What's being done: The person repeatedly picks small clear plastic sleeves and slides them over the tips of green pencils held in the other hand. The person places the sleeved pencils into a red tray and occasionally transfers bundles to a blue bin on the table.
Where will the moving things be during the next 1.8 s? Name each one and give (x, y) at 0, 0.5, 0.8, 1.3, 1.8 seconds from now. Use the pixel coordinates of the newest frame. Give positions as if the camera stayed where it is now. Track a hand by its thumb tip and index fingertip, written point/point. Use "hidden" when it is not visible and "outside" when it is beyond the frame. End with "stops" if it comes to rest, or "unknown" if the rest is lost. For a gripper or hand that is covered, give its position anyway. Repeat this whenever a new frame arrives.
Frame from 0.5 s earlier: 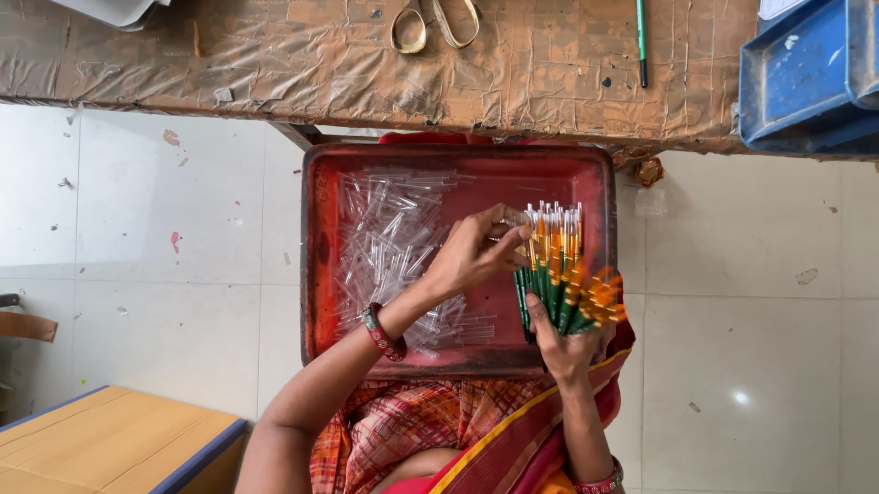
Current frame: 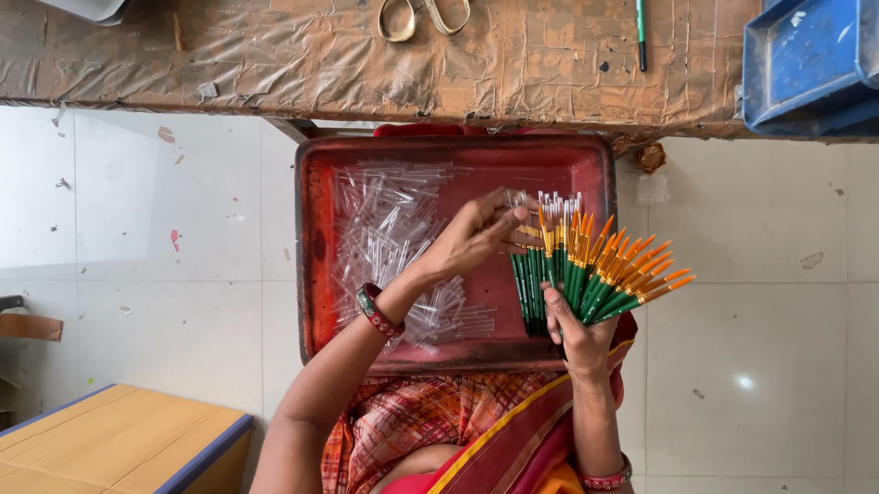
bundle of green brushes with orange tips: (602, 284) (605, 295) (579, 284) (603, 287) (610, 300)
small bunch of clear plastic sleeves: (521, 209) (528, 220) (527, 218) (526, 214) (530, 230)
left hand: (522, 211)/(536, 209) (528, 209)/(544, 210) (527, 229)/(532, 220) (530, 223)/(540, 215) (539, 227)/(544, 225)

